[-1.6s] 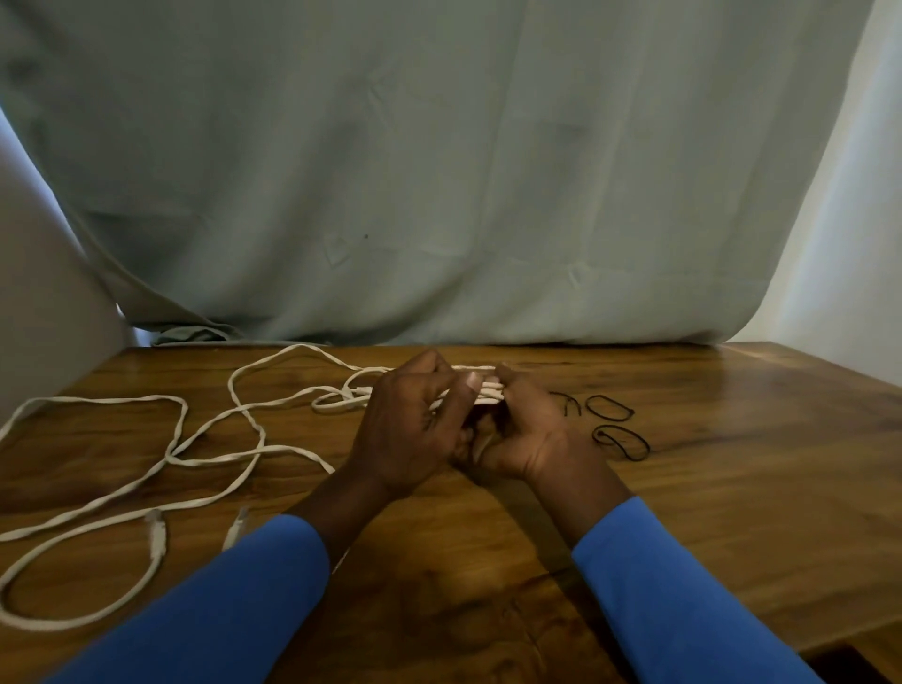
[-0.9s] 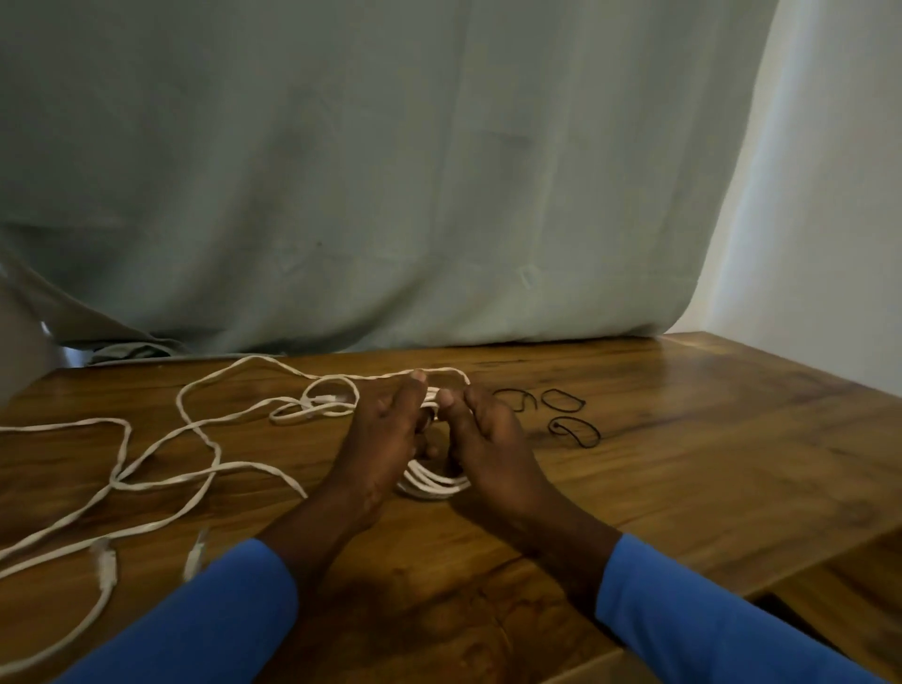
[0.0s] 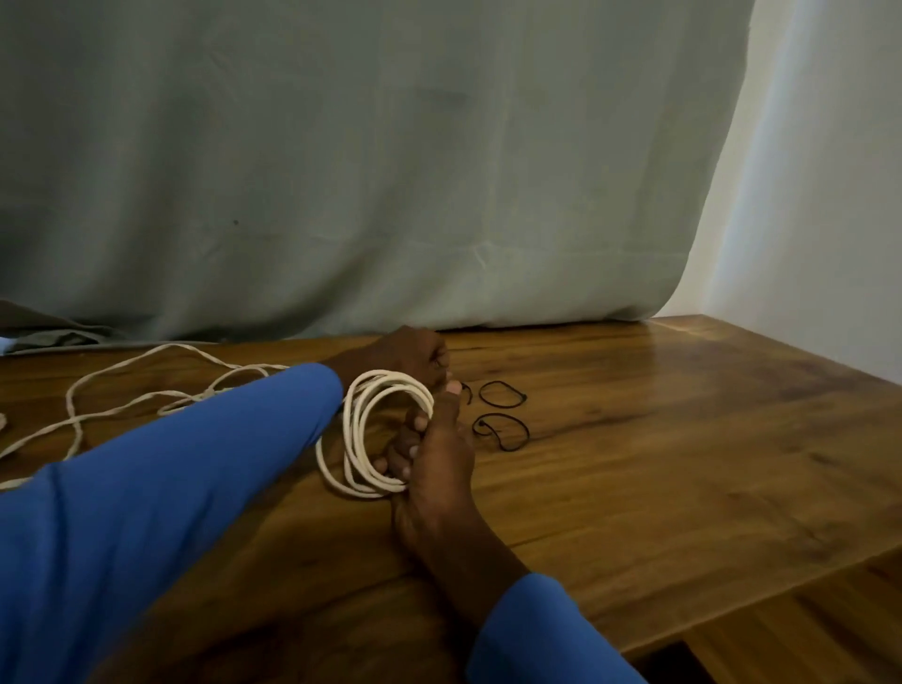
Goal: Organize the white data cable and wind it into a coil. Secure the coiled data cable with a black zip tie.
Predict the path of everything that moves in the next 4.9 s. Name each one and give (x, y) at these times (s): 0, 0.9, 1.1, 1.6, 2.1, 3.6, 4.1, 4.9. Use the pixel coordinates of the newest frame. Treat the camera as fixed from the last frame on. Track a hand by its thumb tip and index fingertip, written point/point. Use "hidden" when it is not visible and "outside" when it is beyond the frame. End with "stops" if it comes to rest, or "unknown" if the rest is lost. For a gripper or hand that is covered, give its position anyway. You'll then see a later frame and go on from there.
coiled white data cable: (378, 433) (327, 467) (328, 467) (325, 471) (308, 480) (282, 411) (280, 427) (238, 454)
black zip tie: (465, 389) (294, 385) (299, 392) (301, 410) (338, 413) (307, 424) (321, 396) (285, 409)
left hand: (439, 374)/(443, 367) (291, 381)/(288, 382) (288, 392)/(288, 390) (304, 424)/(304, 421) (319, 435)/(344, 410) (303, 385)/(305, 361) (282, 364)/(286, 373) (266, 378)/(268, 395)
right hand: (441, 379)/(408, 414) (378, 378)/(369, 435) (373, 379)/(359, 430) (351, 374)/(338, 427) (356, 382)/(317, 444) (303, 381)/(298, 379) (318, 370)/(317, 384) (290, 388)/(283, 418)

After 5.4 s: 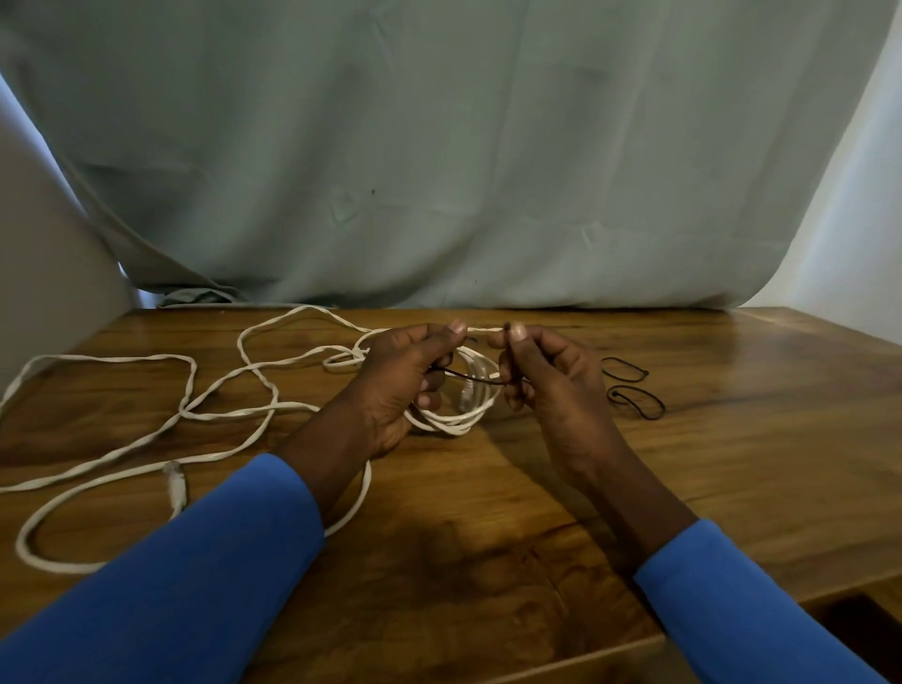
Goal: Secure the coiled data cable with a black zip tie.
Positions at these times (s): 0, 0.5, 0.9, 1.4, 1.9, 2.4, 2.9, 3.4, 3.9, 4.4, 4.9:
black zip tie: (483, 378) (474, 392) (476, 387) (471, 382) (473, 388) (471, 388) (473, 389) (474, 381) (506, 390) (500, 325) (504, 312)
left hand: (464, 327)/(462, 344) (466, 325)/(465, 346) (468, 330)/(471, 349) (469, 326)/(469, 348) (470, 336)/(469, 351) (471, 338)/(468, 355) (471, 338)/(466, 360) (477, 338)/(473, 361) (481, 329)/(495, 348) (472, 322)/(491, 341) (484, 344)/(491, 357)
right hand: (520, 329)/(490, 341) (494, 351)/(488, 343) (486, 363)/(482, 344) (484, 366)/(484, 349) (482, 366)/(482, 352) (479, 366)/(482, 351) (480, 364)/(482, 353) (478, 361)/(481, 348) (507, 334)/(506, 338) (550, 294)/(544, 301) (540, 267)/(540, 276)

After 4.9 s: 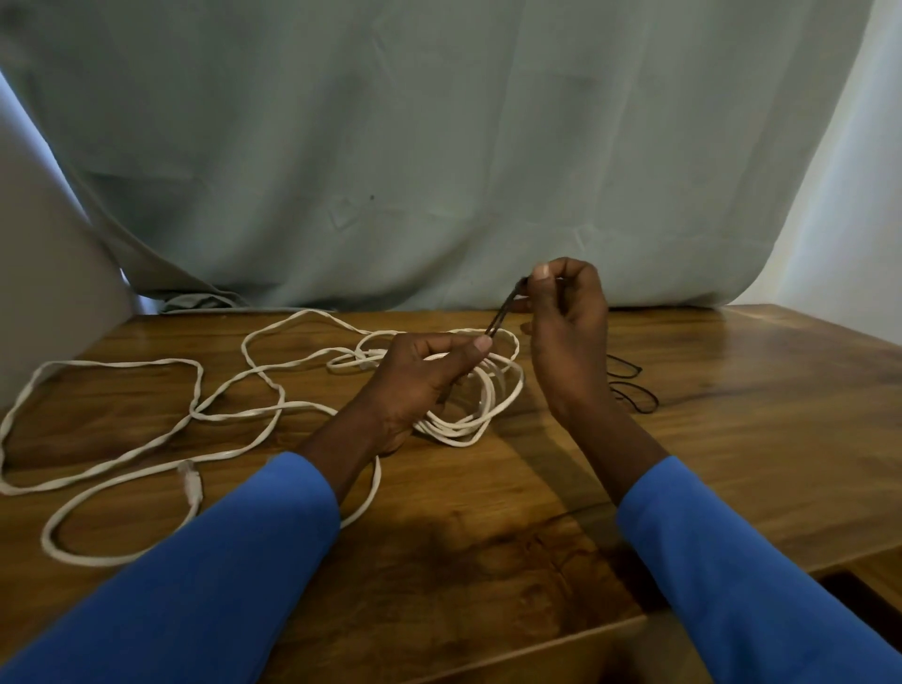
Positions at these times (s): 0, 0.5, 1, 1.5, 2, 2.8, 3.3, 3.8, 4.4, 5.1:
coiled white data cable: (465, 401) (457, 389) (458, 389) (434, 367) (454, 380) (445, 395) (450, 390) (445, 387) (452, 383) (434, 398)
black zip tie: (503, 312) (463, 293) (463, 289) (401, 279) (417, 295) (447, 304) (464, 304) (453, 346) (458, 362) (405, 299)
left hand: (485, 342)/(492, 354) (451, 314)/(467, 332) (462, 322)/(470, 339) (417, 292)/(432, 309) (430, 309)/(450, 327) (439, 318)/(453, 300) (460, 315)/(468, 287) (447, 306)/(452, 297) (449, 323)/(452, 321) (367, 262)/(379, 270)
right hand: (538, 267)/(537, 276) (459, 364)/(442, 357) (465, 326)/(452, 368) (452, 320)/(430, 346) (478, 320)/(482, 362) (451, 320)/(435, 340) (467, 318)/(444, 330) (451, 317)/(434, 339) (453, 322)/(444, 338) (431, 335)/(420, 351)

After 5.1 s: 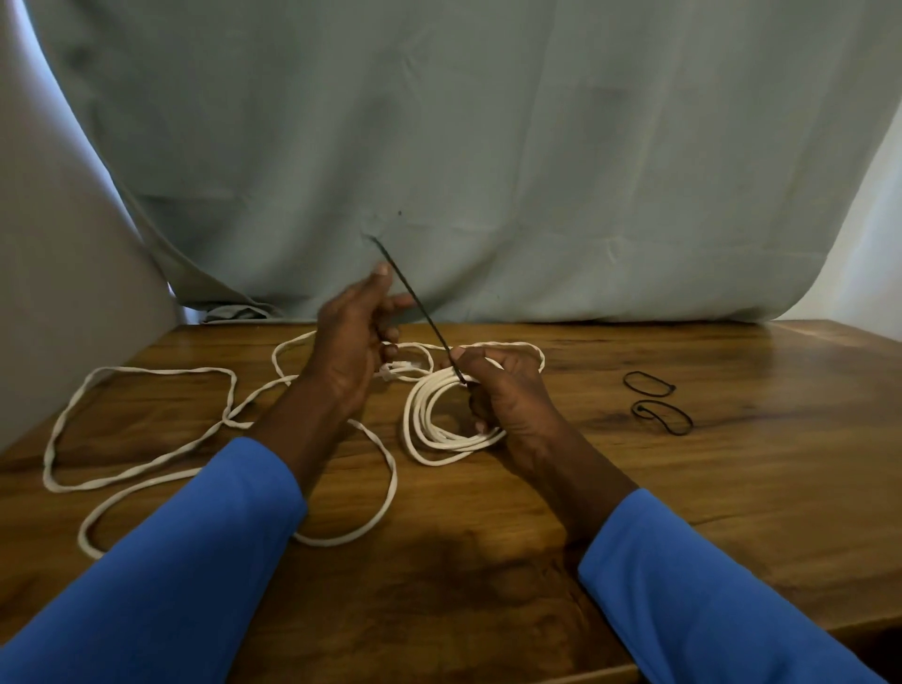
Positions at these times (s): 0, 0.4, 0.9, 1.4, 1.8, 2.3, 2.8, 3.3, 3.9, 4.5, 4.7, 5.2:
coiled white data cable: (452, 413) (455, 414) (446, 417) (448, 416) (450, 396) (440, 406) (432, 410) (437, 406) (426, 414) (434, 421) (428, 410) (422, 406)
black zip tie: (426, 313) (465, 350) (430, 335) (416, 332) (423, 325) (402, 309) (387, 315) (389, 308) (379, 303) (389, 292) (399, 298) (398, 299)
left hand: (390, 276)/(401, 284) (444, 342)/(464, 327) (421, 314)/(432, 312) (410, 313)/(416, 308) (415, 301)/(423, 297) (397, 300)/(408, 301) (386, 298)/(390, 302) (390, 296)/(395, 298) (393, 302)/(398, 308) (406, 297)/(408, 305) (417, 308)/(419, 314) (403, 290)/(407, 299)
right hand: (451, 349)/(439, 365) (459, 352)/(458, 368) (450, 346)/(446, 371) (446, 354)/(428, 369) (451, 345)/(438, 341) (434, 344)/(425, 359) (448, 366)/(413, 356) (441, 358)/(429, 343) (440, 367)/(414, 345) (422, 362)/(426, 380) (430, 351)/(436, 377) (437, 357)/(429, 364)

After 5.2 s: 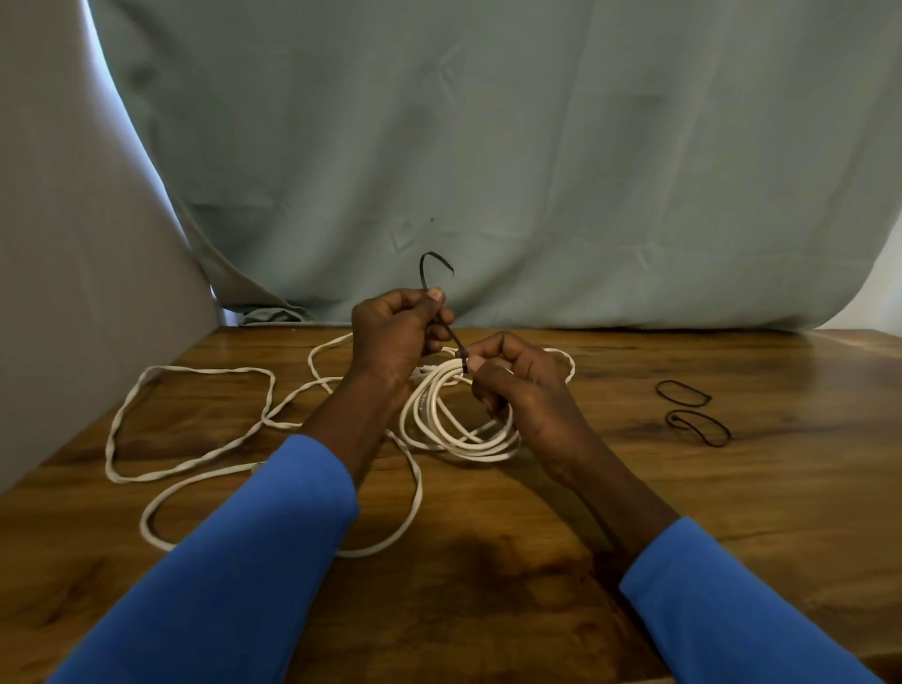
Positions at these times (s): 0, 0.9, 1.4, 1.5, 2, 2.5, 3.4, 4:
coiled white data cable: (458, 410) (492, 399) (527, 384) (529, 372) (535, 375) (478, 411) (488, 399) (527, 388)
black zip tie: (434, 305) (454, 308) (516, 317) (535, 357) (528, 315) (452, 324) (492, 355) (519, 351)
left hand: (439, 296)/(443, 305) (455, 281)/(465, 289) (528, 343)/(526, 355) (532, 367)/(531, 376) (524, 330)/(530, 348) (447, 293)/(449, 314) (506, 378)/(516, 387) (532, 370)/(512, 374)
right hand: (473, 363)/(465, 369) (491, 351)/(483, 352) (527, 332)/(522, 324) (529, 329)/(515, 326) (530, 341)/(526, 332) (489, 359)/(470, 358) (501, 353)/(487, 350) (524, 347)/(517, 343)

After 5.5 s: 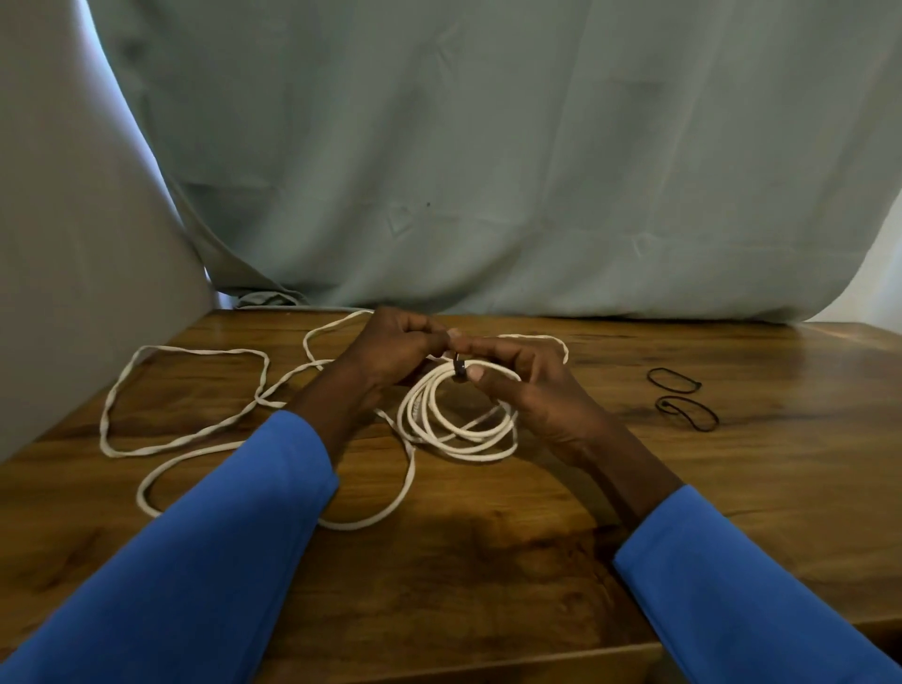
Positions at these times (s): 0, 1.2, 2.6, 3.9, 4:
coiled white data cable: (457, 410) (507, 387) (470, 395) (493, 396) (490, 394)
black zip tie: (459, 367) (508, 347) (473, 353) (490, 359) (490, 359)
left hand: (454, 340)/(455, 347) (503, 365)/(487, 385) (466, 352)/(464, 358) (482, 346)/(483, 343) (478, 346)/(480, 344)
right hand: (470, 374)/(456, 344) (501, 366)/(499, 352) (470, 360)/(464, 346) (486, 373)/(488, 356) (480, 372)/(485, 355)

